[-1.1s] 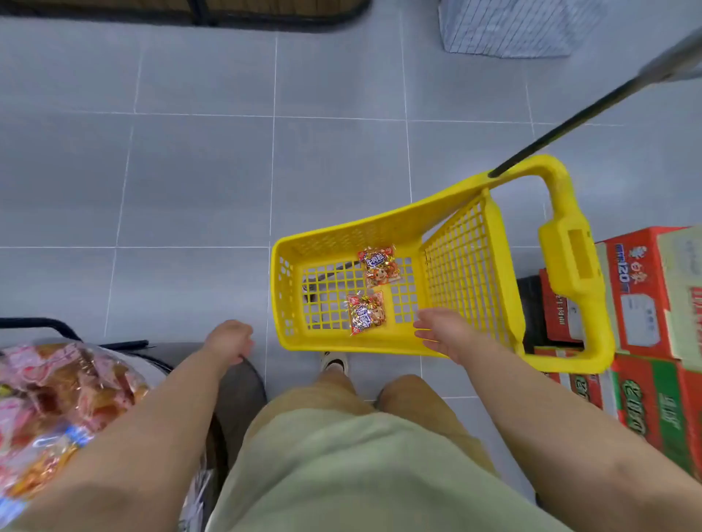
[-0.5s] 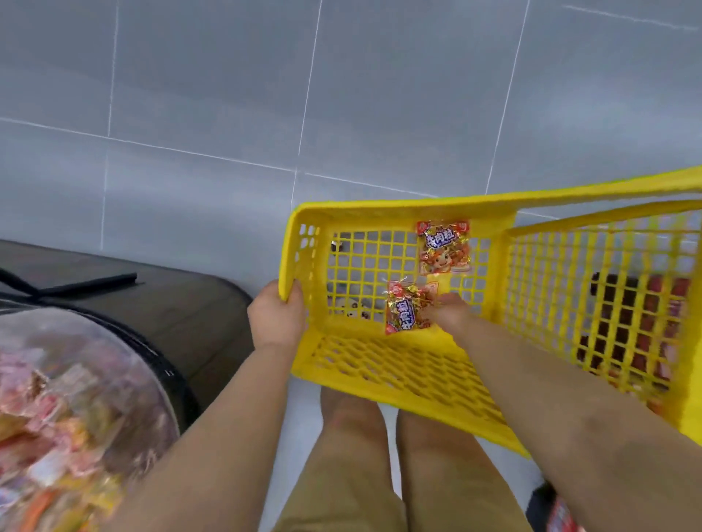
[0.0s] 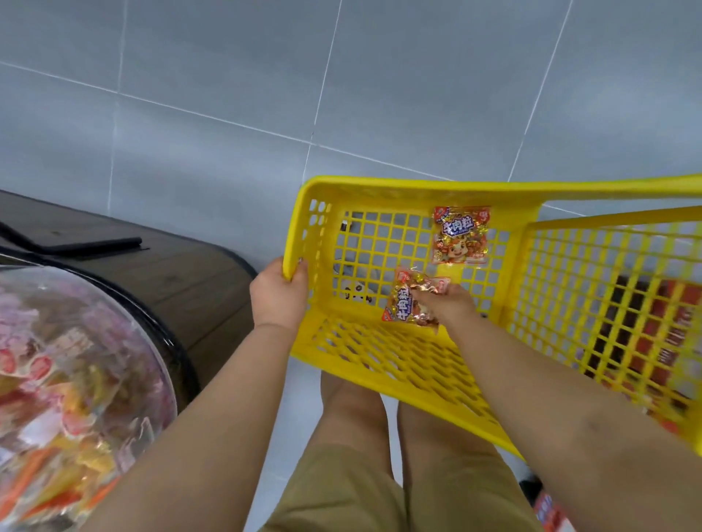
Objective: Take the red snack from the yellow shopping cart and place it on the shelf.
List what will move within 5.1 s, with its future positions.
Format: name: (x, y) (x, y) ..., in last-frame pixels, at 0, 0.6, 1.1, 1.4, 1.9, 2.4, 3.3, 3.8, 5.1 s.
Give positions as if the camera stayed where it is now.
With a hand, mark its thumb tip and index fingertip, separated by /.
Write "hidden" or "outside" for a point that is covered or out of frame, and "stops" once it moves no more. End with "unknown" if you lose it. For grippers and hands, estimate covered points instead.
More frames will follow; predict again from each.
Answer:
red snack packet: (414, 298) (401, 263) (365, 270) (363, 287) (274, 411) outside outside outside outside
red snack packet: (461, 235) (461, 235) (456, 239) (451, 278) (443, 374) (209, 526) outside outside outside
left hand: (302, 259)/(300, 278) (414, 280)/(398, 262) (369, 268)/(360, 262) (371, 287)/(354, 270) (285, 419)/(266, 393) outside outside outside outside
right hand: (410, 289)/(428, 292) (446, 257)/(421, 264) (446, 230)/(479, 236) (447, 272)/(458, 262) (424, 357)/(445, 346) (204, 509)/(202, 491) outside outside outside

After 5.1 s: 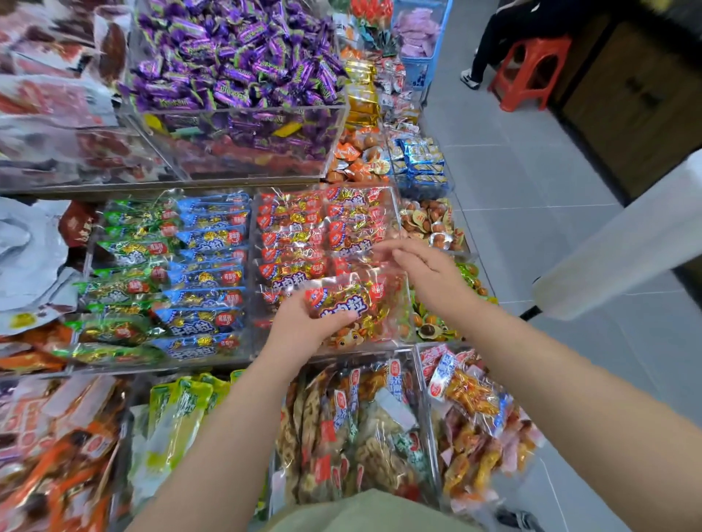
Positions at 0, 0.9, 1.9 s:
left hand: (359, 311)/(333, 291) (360, 308)/(352, 253) (355, 307)/(339, 252)
right hand: (388, 254)/(370, 246) (382, 301)/(373, 289) (359, 324)/(367, 257)

